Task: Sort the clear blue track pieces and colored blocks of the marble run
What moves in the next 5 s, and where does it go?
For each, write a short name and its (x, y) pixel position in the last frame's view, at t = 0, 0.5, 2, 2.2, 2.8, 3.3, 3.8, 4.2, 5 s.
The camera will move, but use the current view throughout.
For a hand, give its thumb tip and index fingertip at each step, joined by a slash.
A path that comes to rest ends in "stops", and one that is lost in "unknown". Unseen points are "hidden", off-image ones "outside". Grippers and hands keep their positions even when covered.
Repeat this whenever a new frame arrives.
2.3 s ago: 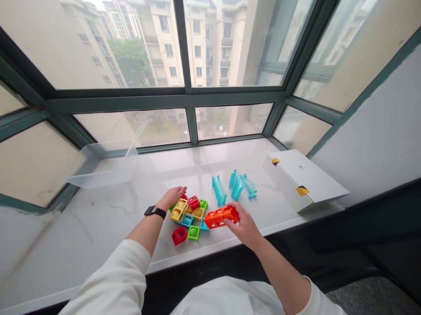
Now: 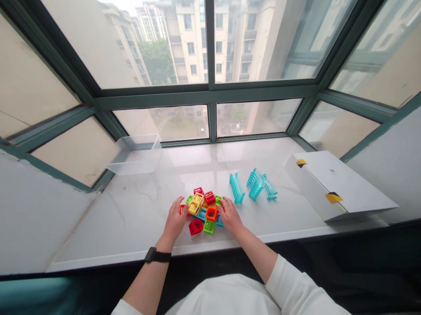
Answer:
pile of colored blocks: (201, 211) (193, 213) (188, 212) stops
straight clear blue track pieces: (237, 187) (237, 187) (229, 203) (229, 203) (233, 212) (233, 212) (233, 212) (233, 212) hidden
stack of curved clear blue tracks: (256, 184) (256, 184) (256, 184) (256, 184) (256, 184) (254, 183) (253, 181) (227, 193) (222, 199)
left hand: (186, 205)/(185, 199) (183, 208)/(181, 200) (224, 221)/(226, 214) (224, 221)/(226, 219) (230, 227)/(227, 228) (249, 173)/(246, 179) (255, 175)/(252, 179) (228, 197)/(225, 194) (217, 200)/(217, 197)
right hand: (220, 205)/(217, 200) (208, 210)/(206, 203) (233, 210)/(233, 200) (235, 211)/(236, 200) (244, 203)/(243, 200) unknown

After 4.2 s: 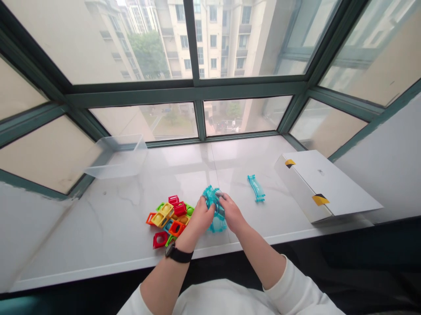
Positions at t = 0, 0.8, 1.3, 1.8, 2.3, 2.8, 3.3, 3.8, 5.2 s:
stack of curved clear blue tracks: (212, 199) (206, 205) (210, 204) (212, 207) (210, 206) (216, 207) (210, 209) stops
left hand: (213, 203)/(211, 199) (202, 206)/(203, 202) (206, 203)/(205, 194) (209, 205)/(206, 195) (207, 208)/(206, 196) (206, 209)/(211, 198) (199, 200)/(208, 194) (198, 194)/(206, 192) (195, 201)/(204, 197)
right hand: (219, 196)/(215, 194) (215, 204)/(214, 191) (220, 199)/(218, 192) (220, 201)/(221, 195) (217, 206)/(214, 199) (225, 207)/(225, 193) (229, 201)/(224, 195) (252, 191)/(260, 182) (210, 220)/(210, 208)

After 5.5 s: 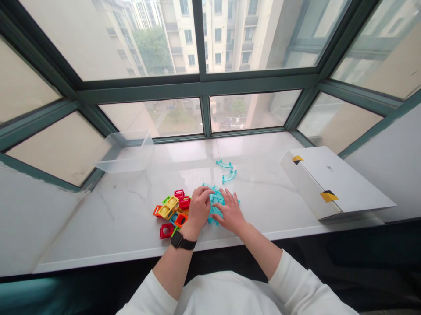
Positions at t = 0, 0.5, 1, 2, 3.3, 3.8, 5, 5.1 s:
stack of curved clear blue tracks: (215, 203) (215, 203) (215, 203) (215, 203) (215, 203) (212, 206) (193, 211) (189, 211)
curved clear blue track piece: (224, 164) (224, 164) (221, 163) (239, 197) hidden hidden hidden hidden
curved clear blue track piece: (230, 177) (230, 177) (225, 176) (240, 198) hidden hidden hidden hidden
left hand: (206, 197)/(215, 194) (222, 209)/(227, 203) (212, 214)/(223, 209) (209, 206)/(216, 197) (220, 228)/(221, 225) (223, 234)/(226, 220) (172, 209)/(170, 197) (169, 209)/(167, 197)
right hand: (212, 215)/(213, 208) (228, 195)/(224, 194) (233, 175)/(225, 166) (240, 199)/(237, 199) (230, 206)/(223, 207) (238, 206)/(226, 190) (214, 203)/(215, 194) (212, 203)/(213, 194)

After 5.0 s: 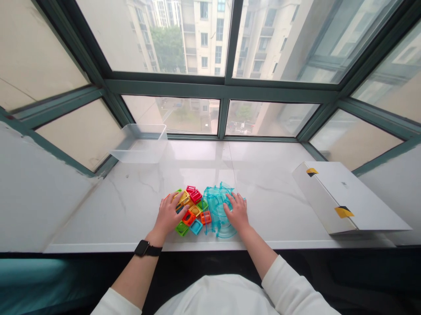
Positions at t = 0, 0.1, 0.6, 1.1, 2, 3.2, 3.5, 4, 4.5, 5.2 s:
pile of colored blocks: (189, 210) (187, 209) (180, 210) (175, 210) stops
stack of curved clear blue tracks: (219, 208) (216, 208) (205, 209) (230, 216) stops
left hand: (186, 205)/(184, 193) (183, 204)/(182, 193) (174, 204)/(172, 193) (200, 211)/(202, 209) (264, 240)/(262, 244) (234, 222)/(237, 221) (192, 202)/(194, 199) (191, 207)/(191, 205) (190, 209)/(194, 204) (209, 213)/(208, 195)
right hand: (225, 204)/(226, 195) (224, 204)/(224, 195) (216, 204)/(218, 196) (233, 190)/(235, 183) (243, 161)/(243, 159) (256, 185)/(255, 184) (246, 205)/(244, 205) (223, 201)/(222, 200) (216, 198)/(217, 200) (220, 201)/(223, 203)

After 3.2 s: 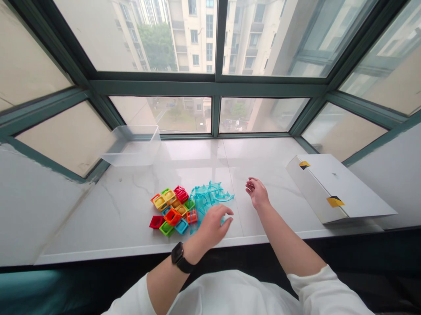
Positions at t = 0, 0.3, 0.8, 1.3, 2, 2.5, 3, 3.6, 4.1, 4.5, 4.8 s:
short curved clear blue track piece: hidden hidden hidden hidden (216, 196) (218, 198) (220, 197) (230, 202) (233, 209) (230, 211) (225, 211)
left hand: (230, 219)/(233, 217) (188, 202)/(189, 199) (187, 207)/(187, 205) (186, 208)/(189, 203) (205, 212)/(203, 194) (208, 209)/(200, 191) (204, 202)/(202, 185) (204, 201)/(205, 200) (206, 209)/(204, 206) (225, 219)/(222, 210) (224, 212)/(224, 219)
right hand: (251, 181)/(250, 180) (242, 202)/(241, 201) (219, 199)/(218, 198) (213, 196)/(213, 199) (216, 199)/(219, 201) (218, 200)/(223, 202) (220, 201)/(224, 202) (232, 201)/(235, 202) (237, 209)/(240, 213) (232, 207)/(233, 209) (228, 211)/(229, 211)

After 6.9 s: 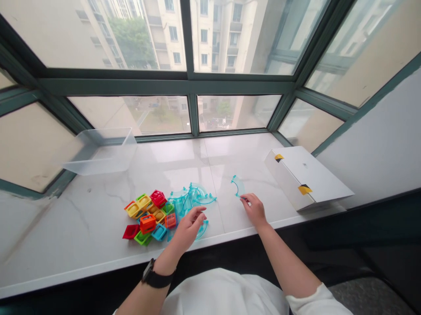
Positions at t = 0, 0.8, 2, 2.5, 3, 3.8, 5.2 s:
left hand: (204, 214)/(206, 210) (185, 212)/(186, 209) (169, 213)/(171, 208) (167, 219)/(167, 209) (169, 218)/(169, 210) (183, 217)/(185, 217) (187, 217)/(192, 212)
right hand: (242, 199)/(240, 198) (244, 196)/(242, 194) (206, 212)/(201, 207) (195, 209)/(189, 205) (194, 209)/(188, 204) (191, 223)/(188, 209) (192, 215)/(195, 221)

